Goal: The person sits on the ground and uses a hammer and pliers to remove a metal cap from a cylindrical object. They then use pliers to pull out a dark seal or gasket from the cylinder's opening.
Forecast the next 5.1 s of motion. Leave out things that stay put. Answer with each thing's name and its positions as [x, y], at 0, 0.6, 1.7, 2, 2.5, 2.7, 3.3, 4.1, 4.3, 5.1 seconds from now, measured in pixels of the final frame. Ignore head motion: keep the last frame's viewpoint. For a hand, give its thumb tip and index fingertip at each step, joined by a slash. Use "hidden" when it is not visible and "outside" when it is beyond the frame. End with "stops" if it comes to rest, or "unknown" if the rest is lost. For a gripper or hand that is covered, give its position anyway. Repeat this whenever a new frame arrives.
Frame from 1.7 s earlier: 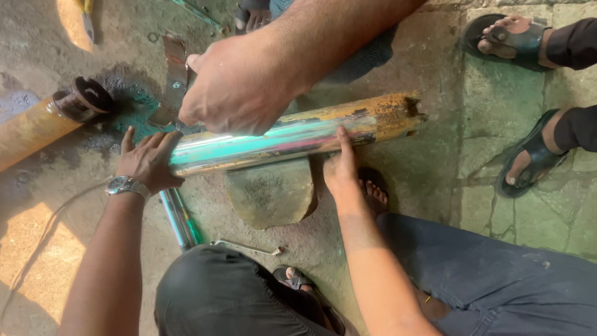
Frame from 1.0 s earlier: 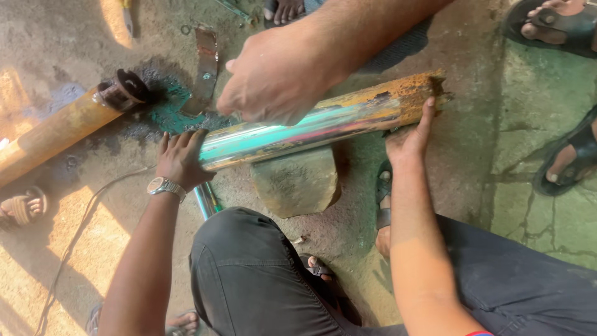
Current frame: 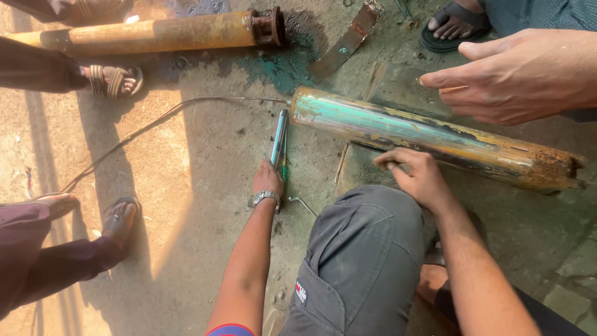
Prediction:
shiny rusty metal cylinder: [434, 138] [434, 138] [404, 143] [459, 155] [403, 141] [408, 139] [403, 137] [397, 134] [397, 135] [407, 137]
hammer with chrome handle: [277, 154] [272, 186] outside outside outside outside outside outside outside [596, 229]
left hand: [278, 166]/[269, 160] [277, 200]/[265, 198] [414, 137]/[399, 117] [401, 55]/[354, 82] [411, 123]/[402, 96] [413, 113]/[409, 85] [495, 172]/[455, 185] [509, 161]/[489, 152] [514, 158]/[494, 146] [447, 111]/[406, 104]
right hand: [393, 165]/[382, 156] [380, 179]/[370, 165] outside outside outside outside outside outside outside [567, 209]/[575, 207]

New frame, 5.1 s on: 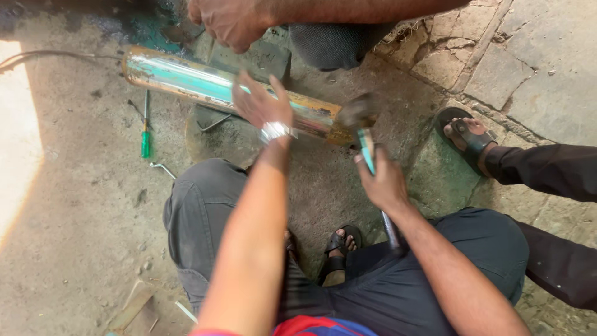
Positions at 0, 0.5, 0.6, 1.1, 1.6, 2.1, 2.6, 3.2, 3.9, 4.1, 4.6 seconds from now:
shiny rusty metal cylinder: [238, 95] [235, 93] [235, 94] [240, 97] [241, 98] [246, 99] [252, 100] [254, 103] [251, 99] stops
hammer with chrome handle: [375, 173] [373, 172] [380, 174] [388, 162] [399, 131] [405, 144] [399, 118] [406, 94] [384, 150] [372, 168] [362, 176]
left hand: [273, 73]/[239, 64] [271, 76]/[249, 67] [271, 79]/[250, 69] [271, 84]/[248, 67] [271, 88]/[254, 68] [273, 90]/[252, 65] [271, 88]/[251, 67] [266, 89]/[251, 70] [269, 87]/[253, 68] [288, 81]/[275, 64] [279, 137]/[309, 91]
right hand: [358, 158]/[368, 158] [360, 161]/[373, 161] [365, 160]/[377, 163] [371, 143]/[383, 151] [378, 115]/[385, 123] [366, 126]/[372, 135] [358, 101]/[360, 113] [375, 72]/[379, 60] [357, 134]/[364, 136] [359, 159]/[366, 148] [354, 173]/[361, 159]

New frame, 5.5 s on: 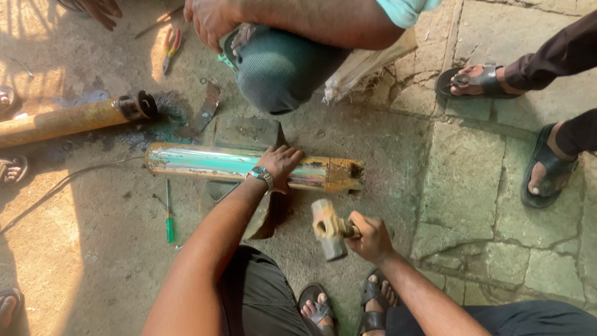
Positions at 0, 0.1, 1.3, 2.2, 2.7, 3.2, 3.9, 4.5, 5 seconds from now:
hammer with chrome handle: [347, 230] [345, 222] [370, 225] [391, 202] [412, 240] [379, 236] [383, 217] [379, 234] [366, 236]
left hand: [285, 196]/[301, 155] [286, 193]/[302, 154] [287, 188]/[302, 146] [285, 184]/[300, 144] [299, 173]/[312, 142] [299, 183]/[311, 144] stops
right hand: [344, 229]/[353, 228] [344, 226]/[353, 222] [356, 218]/[361, 221] [370, 209]/[375, 209] [394, 238]/[394, 232] [366, 237]/[368, 235] [372, 217]/[360, 205] [361, 235]/[354, 231] [361, 241]/[365, 240]

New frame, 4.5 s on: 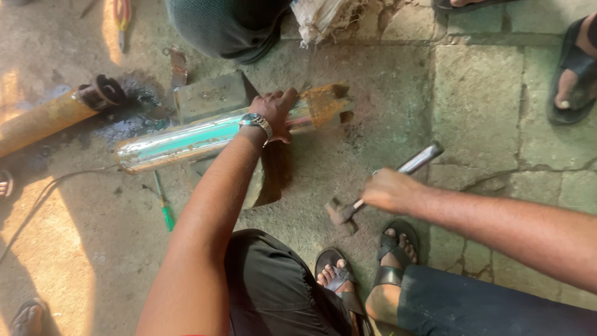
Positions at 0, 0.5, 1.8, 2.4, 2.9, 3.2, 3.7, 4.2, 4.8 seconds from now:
hammer with chrome handle: [384, 185] [372, 189] [370, 179] [359, 183] [359, 183] [363, 181] [378, 166] [354, 167] [350, 144]
left hand: [289, 142]/[292, 97] [289, 144]/[292, 97] [320, 141]/[325, 80] [324, 129]/[325, 82] [326, 125]/[319, 97] [283, 156]/[274, 107] [286, 150]/[285, 100] [272, 125]/[266, 96] [275, 128]/[269, 96]
right hand: [366, 189]/[358, 187] [367, 196]/[373, 194] [358, 175]/[360, 181] [351, 90]/[338, 84] [364, 134]/[357, 134] [351, 169]/[373, 166] [363, 155]/[366, 159] [335, 148]/[349, 152] [343, 138]/[352, 129]

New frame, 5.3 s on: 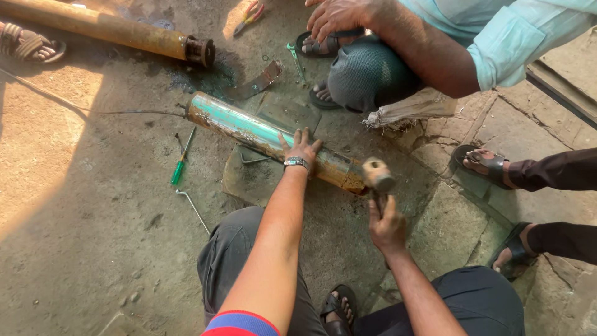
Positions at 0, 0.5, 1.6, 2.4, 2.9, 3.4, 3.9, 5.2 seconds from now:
hammer with chrome handle: [382, 210] [379, 211] [390, 231] [387, 234] [379, 242] [380, 238] [397, 218] [410, 191]
right hand: [370, 198]/[379, 199] [372, 203]/[381, 209] [373, 233]/[380, 229] [365, 236]/[368, 230] [364, 241]/[365, 237] [360, 236]/[350, 227] [373, 232]/[371, 223] [384, 205]/[381, 198]

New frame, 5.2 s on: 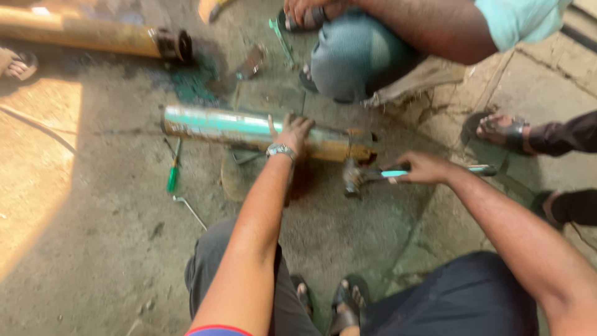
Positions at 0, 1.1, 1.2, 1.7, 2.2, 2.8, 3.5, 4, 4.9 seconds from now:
shiny rusty metal cylinder: [267, 133] [262, 133] [263, 133] [266, 137] [265, 138] [263, 138] [266, 140] [266, 141] [277, 144]
hammer with chrome handle: [415, 174] [372, 212] [370, 231] [430, 247] [435, 242] [471, 203] [453, 224] [454, 230] [448, 219]
left hand: [309, 144]/[314, 122] [336, 144]/[340, 121] [337, 154]/[343, 124] [329, 181]/[343, 158] [341, 191]/[304, 187] [356, 181]/[346, 177] [355, 184]/[344, 176] [353, 185]/[348, 177] [354, 184]/[351, 175]
right hand: [388, 189]/[385, 180] [358, 186]/[363, 193] [363, 204]/[360, 218] [423, 220]/[415, 225] [414, 216]/[409, 223] [445, 178]/[443, 186] [416, 201]/[420, 211] [416, 209]/[420, 216] [423, 201]/[418, 202]

